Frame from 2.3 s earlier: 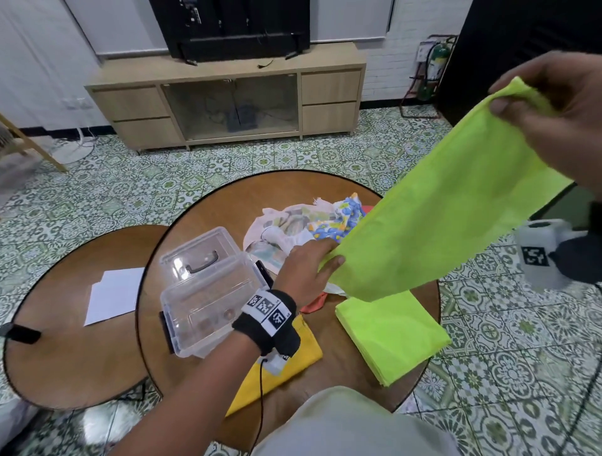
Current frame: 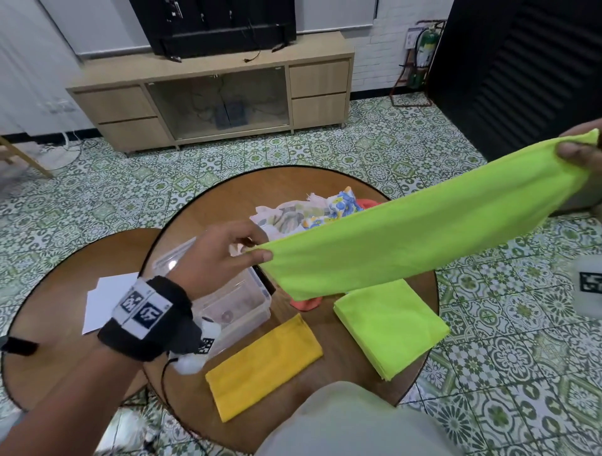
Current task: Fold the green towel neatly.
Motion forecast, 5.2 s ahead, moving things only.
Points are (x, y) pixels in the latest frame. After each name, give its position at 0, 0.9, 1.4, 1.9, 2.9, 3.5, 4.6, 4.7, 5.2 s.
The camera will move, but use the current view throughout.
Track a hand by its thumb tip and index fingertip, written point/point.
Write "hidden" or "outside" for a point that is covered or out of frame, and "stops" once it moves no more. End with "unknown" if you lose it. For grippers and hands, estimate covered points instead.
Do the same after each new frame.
neon green towel: hidden (339, 278) (336, 278) (333, 286) (339, 266) (378, 288) (440, 295) (433, 294) (406, 310)

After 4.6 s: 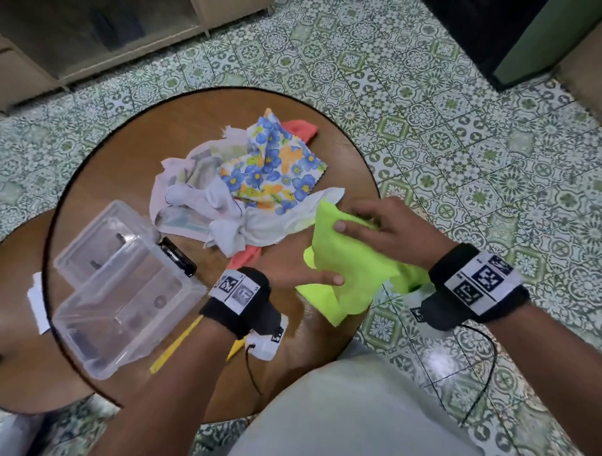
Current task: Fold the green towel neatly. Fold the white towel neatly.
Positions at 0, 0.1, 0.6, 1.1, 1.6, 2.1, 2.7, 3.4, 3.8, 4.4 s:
neon green towel: (356, 261) (351, 257) (335, 266) (337, 259) (318, 288) stops
white towel with red lettering: (209, 205) (209, 205) (209, 205) (209, 205) (221, 189) (165, 159) (108, 159) (244, 257) (219, 232) (186, 209)
left hand: (346, 274)/(350, 229) (337, 272)/(338, 253) (302, 245)/(295, 245) (301, 244)/(294, 234) (217, 194)/(222, 204) outside unknown
right hand: (335, 224)/(345, 233) (338, 242)/(347, 236) (367, 235)/(365, 233) (366, 241)/(373, 236) (324, 215)/(316, 202) (160, 207)/(158, 189) (192, 154)/(173, 112) (90, 178)/(117, 186) (222, 246)/(205, 215) (365, 160)/(375, 176)

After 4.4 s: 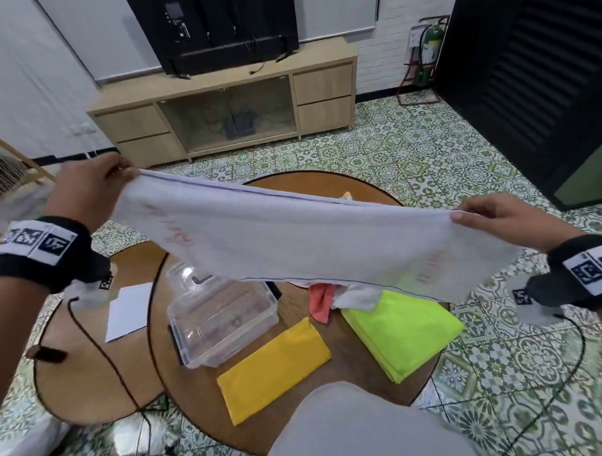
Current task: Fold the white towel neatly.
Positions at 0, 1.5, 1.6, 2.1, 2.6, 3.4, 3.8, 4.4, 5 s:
white towel with red lettering: (306, 237) (336, 261) (333, 263) (336, 277) (334, 273) (356, 247) (385, 230) (395, 228) (358, 236)
left hand: (135, 170)/(131, 170) (298, 205)/(290, 214) (312, 211)/(306, 218) (323, 222)/(324, 224) (332, 228)/(332, 219) (324, 255)/(322, 244) (317, 250)/(320, 252) (340, 244)/(337, 244) (273, 217)/(276, 227)
right hand: (454, 217)/(459, 230) (357, 208)/(362, 194) (344, 212)/(348, 199) (335, 227)/(330, 217) (330, 218)/(320, 203) (378, 162)/(374, 154) (411, 138)/(409, 127) (429, 117)/(426, 105) (445, 158)/(441, 146)

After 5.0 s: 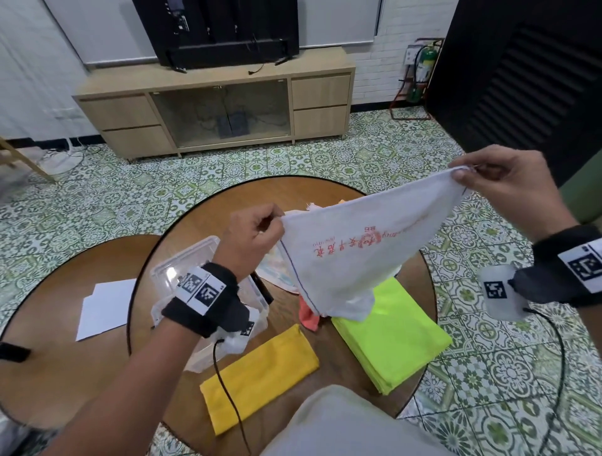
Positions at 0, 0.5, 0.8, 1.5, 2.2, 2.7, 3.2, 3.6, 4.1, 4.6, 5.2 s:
white towel with red lettering: (362, 246) (390, 295) (383, 354) (392, 373) (407, 394) (429, 358) (361, 254) (327, 228) (366, 254) (391, 298) (380, 331)
left hand: (278, 222)/(281, 233) (344, 310)/(340, 316) (324, 314)/(320, 316) (347, 360)/(346, 362) (414, 353)/(415, 359) (366, 302)/(373, 307) (259, 209)/(270, 205) (218, 204)/(226, 197) (286, 200)/(287, 199) (297, 323)/(309, 312) (311, 321)/(310, 323)
right hand: (453, 176)/(450, 164) (415, 262)/(408, 262) (444, 368)/(437, 368) (445, 420)/(439, 413) (457, 440)/(450, 431) (529, 395)/(528, 380) (450, 205)/(454, 194) (419, 179)/(416, 170) (447, 188)/(448, 181) (492, 331)/(490, 322) (446, 355)/(447, 353)

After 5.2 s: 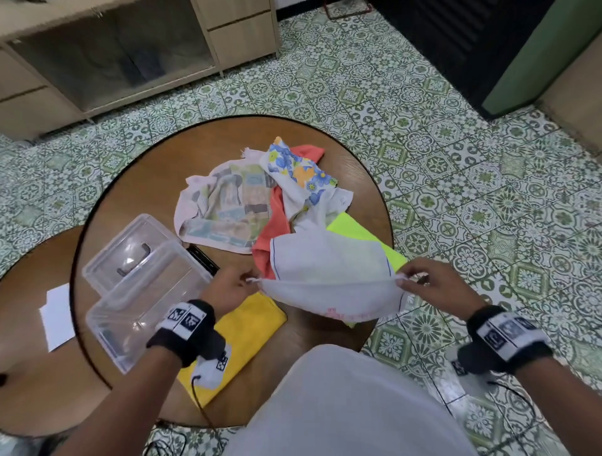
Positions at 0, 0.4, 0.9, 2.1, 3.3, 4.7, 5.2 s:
white towel with red lettering: (331, 277) (334, 266) (330, 265) (333, 253) (333, 246) (229, 290) (191, 336)
left hand: (260, 285)/(257, 288) (273, 250)/(273, 252) (279, 242)/(280, 240) (269, 245)/(268, 246) (264, 242)/(273, 229) (128, 284)/(131, 283) (126, 354)/(119, 362)
right hand: (398, 283)/(398, 281) (373, 253)/(377, 256) (355, 254)/(358, 256) (380, 232)/(382, 229) (399, 225)/(412, 225) (332, 204)/(335, 200) (308, 251)/(296, 257)

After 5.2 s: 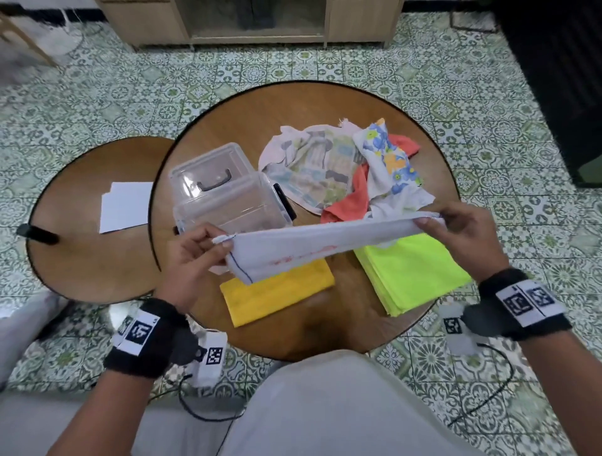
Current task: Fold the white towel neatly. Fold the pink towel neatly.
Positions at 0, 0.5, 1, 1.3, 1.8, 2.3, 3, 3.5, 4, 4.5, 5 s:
white towel with red lettering: (320, 244) (320, 222) (313, 252) (316, 288) (329, 315) (326, 335) (329, 311) (327, 305) stops
coral pink towel: (352, 199) (352, 199) (352, 199) (352, 199) (352, 199) (352, 199) (352, 199) (361, 190) (385, 185) (402, 141) (433, 194)
left hand: (233, 244)/(230, 247) (286, 209)/(280, 217) (314, 246)/(299, 244) (315, 261)/(315, 250) (312, 310)/(308, 309) (302, 323)/(303, 301) (320, 311)/(324, 285) (348, 217)/(352, 215) (398, 167)/(389, 140) (317, 110)/(330, 100) (515, 120)/(504, 5)
right hand: (417, 222)/(416, 220) (354, 194)/(362, 201) (341, 239)/(318, 222) (331, 288)/(334, 272) (350, 296)/(345, 292) (356, 325)/(345, 301) (340, 302)/(329, 277) (397, 249)/(388, 242) (391, 157)/(394, 148) (517, 80)/(530, 65) (470, 31)/(496, 15)

